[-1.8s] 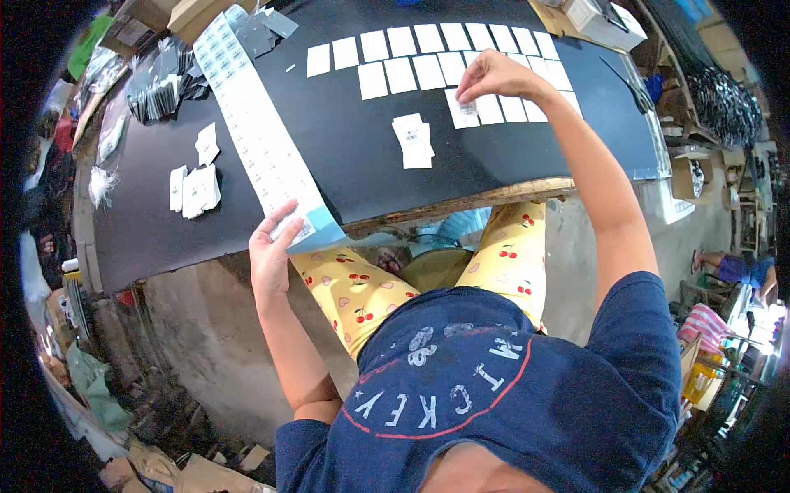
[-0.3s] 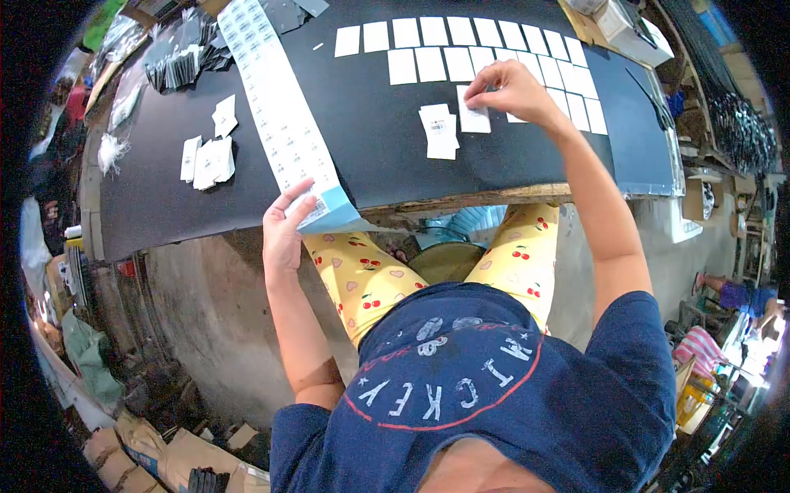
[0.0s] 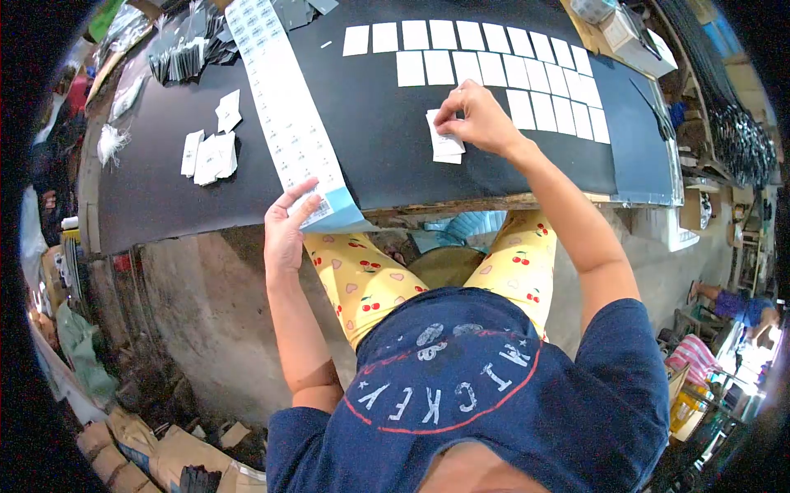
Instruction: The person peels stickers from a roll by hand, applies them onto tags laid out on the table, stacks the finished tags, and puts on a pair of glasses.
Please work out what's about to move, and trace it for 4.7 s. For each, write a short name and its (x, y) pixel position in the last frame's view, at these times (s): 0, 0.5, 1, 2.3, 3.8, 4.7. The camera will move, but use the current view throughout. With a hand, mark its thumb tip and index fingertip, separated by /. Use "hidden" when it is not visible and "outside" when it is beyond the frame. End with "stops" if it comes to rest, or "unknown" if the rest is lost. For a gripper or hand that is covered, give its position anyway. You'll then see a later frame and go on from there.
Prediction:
long strip of barcode stickers on blue backing: (289, 121) (288, 125) (290, 121) (290, 115) (330, 99) (308, 153)
left hand: (318, 197)/(315, 181) (318, 198)/(315, 182) (320, 197)/(316, 181) (318, 200)/(315, 184) (329, 205)/(310, 157) (323, 205)/(320, 176)
right hand: (443, 130)/(440, 124) (442, 131)/(436, 113) (420, 166)/(441, 117) (422, 174)/(438, 130) (426, 173)/(442, 126) (370, 196)/(362, 152)

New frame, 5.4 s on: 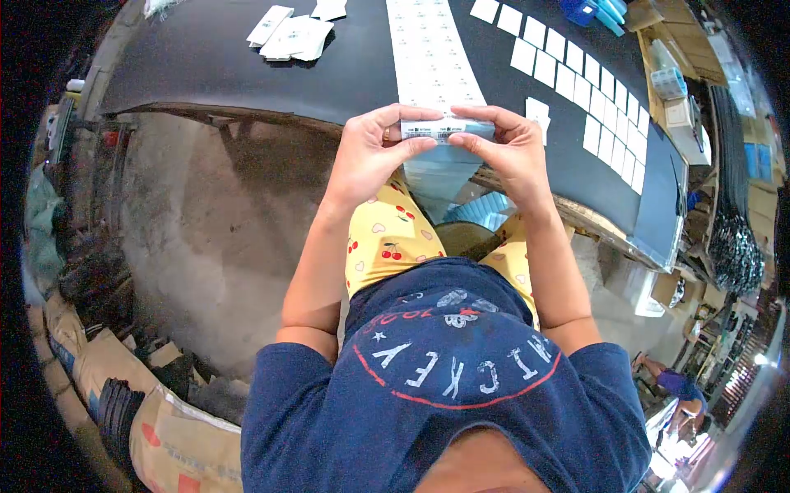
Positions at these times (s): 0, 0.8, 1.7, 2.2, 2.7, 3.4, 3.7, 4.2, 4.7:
long strip of barcode stickers on blue backing: (436, 76) (434, 53) (447, 43) (448, 39) (445, 41) (450, 41) (456, 39) (457, 31) (457, 32)
small barcode sticker: (451, 129) hidden hidden hidden hidden (457, 110) (463, 108) (492, 106) (493, 107)
left hand: (431, 145)/(437, 118) (440, 113)/(442, 105) (451, 104)/(451, 99) (449, 97)/(449, 99) (449, 108)/(452, 101) (447, 106)/(448, 97) (453, 99)/(454, 95) (480, 101)/(482, 93) (489, 107)/(488, 92)
right hand: (455, 139)/(454, 113) (460, 121)/(465, 111) (465, 110)/(469, 108) (462, 113)/(469, 107) (463, 115)/(467, 106) (469, 111)/(473, 110) (471, 110)/(476, 106) (498, 110)/(497, 100) (506, 110)/(499, 100)

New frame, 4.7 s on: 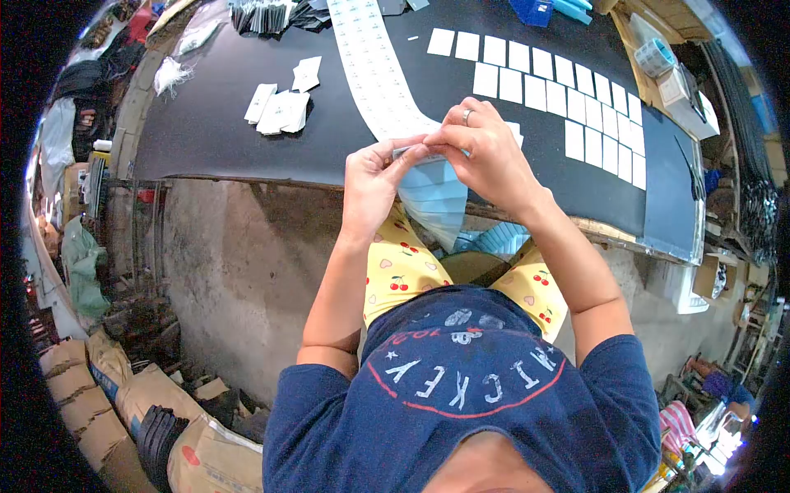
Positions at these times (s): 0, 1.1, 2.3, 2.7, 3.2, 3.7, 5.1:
long strip of barcode stickers on blue backing: (383, 91) (364, 99) (391, 83) (391, 83) (384, 83) (380, 93) (383, 98)
white tag: (574, 141) (574, 141) (574, 141) (574, 141) (574, 144) (509, 142) (506, 140)
small barcode sticker: (428, 149) (422, 158) (577, 141) (575, 142) (572, 146) (508, 144) hidden
small barcode sticker: hidden (394, 158) (375, 183) stops
left hand: (426, 150)/(428, 135) (414, 178)/(405, 132) (376, 166)/(380, 155) (375, 165)/(378, 154) (364, 162)/(373, 156) stops
right hand: (446, 147)/(433, 141) (443, 172)/(428, 158) (580, 140)/(577, 132) (576, 138)/(574, 131) (574, 140)/(575, 134) (509, 138)/(508, 133) (474, 164)/(506, 128)

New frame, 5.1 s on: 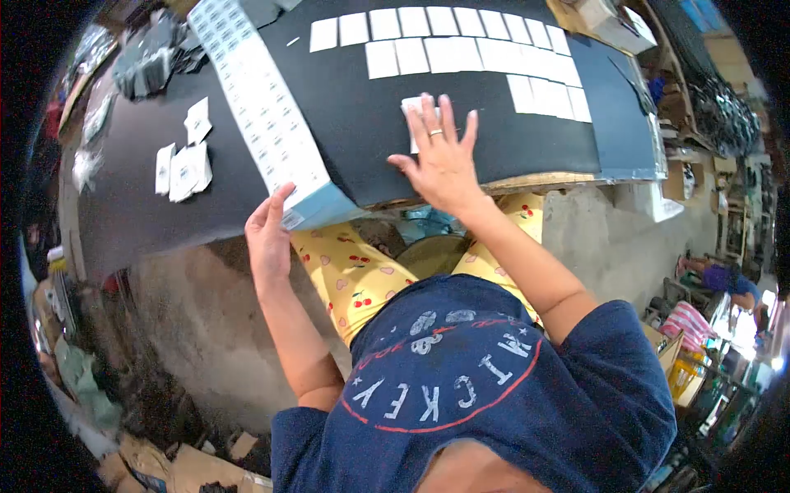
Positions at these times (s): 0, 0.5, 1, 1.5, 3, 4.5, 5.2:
long strip of barcode stickers on blue backing: (272, 123) (268, 111) (271, 111) (268, 134) (223, 132) (224, 143) (271, 104)
small barcode sticker: (291, 219) (290, 218) (287, 212) (285, 204) (276, 178) (293, 189) (383, 193)
left hand: (274, 197)/(289, 187) (272, 193)/(288, 185) (286, 196)/(289, 179) (301, 208)/(282, 170) (285, 181)/(287, 169) (244, 187)/(295, 163) (260, 174)/(290, 174)
right hand: (392, 158)/(415, 106) (393, 158)/(411, 108) (397, 154)/(410, 107) (398, 152)/(411, 106) (295, 176)/(278, 174) (310, 168)/(291, 173) (414, 197)/(402, 196)

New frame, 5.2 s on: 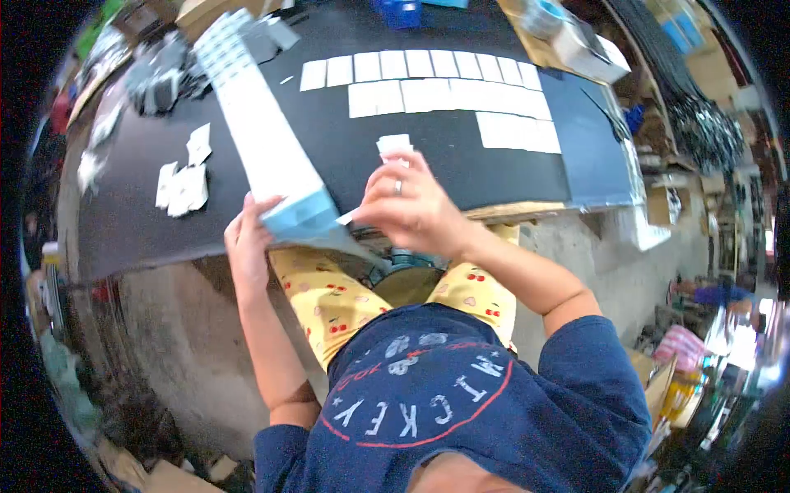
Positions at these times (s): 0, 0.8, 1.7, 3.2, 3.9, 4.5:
long strip of barcode stickers on blue backing: (263, 136) (267, 136) (267, 137) (261, 148) (263, 154) (260, 144)
white tag: (491, 129) (491, 129) (490, 132) (395, 156) stops
small barcode sticker: (349, 217) (495, 134) (491, 133) (396, 156) stops
right hand: (377, 222)/(364, 219) (495, 128)/(495, 126) (489, 127)/(490, 123) (397, 160)/(393, 145) (374, 190)/(391, 146) (374, 192)/(382, 147)

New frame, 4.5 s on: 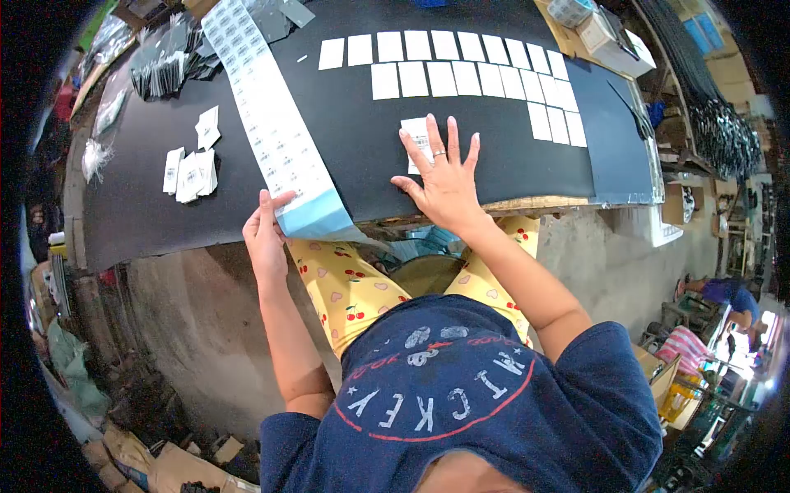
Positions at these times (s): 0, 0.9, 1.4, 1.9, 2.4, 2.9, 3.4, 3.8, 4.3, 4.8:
long strip of barcode stickers on blue backing: (274, 127) (278, 152) (261, 161) (281, 131) (271, 136) (261, 157) (252, 167) (248, 173) (243, 179) (243, 170)
left hand: (263, 190)/(291, 194) (294, 215)/(280, 188) (303, 235)/(279, 193) (311, 220)/(291, 183) (297, 214)/(287, 191) (292, 217)/(289, 200) (278, 221)/(278, 204) (266, 224)/(282, 210) (276, 224)/(275, 203) (272, 217)/(273, 202)
right hand: (397, 180)/(407, 132) (353, 207)/(347, 164) (311, 217)/(292, 185) (329, 206)/(316, 184) (326, 210)/(314, 195) (316, 205)/(310, 193) (302, 208)/(301, 201) (303, 208)/(302, 197) (291, 215)/(291, 208) (293, 204)/(296, 199)

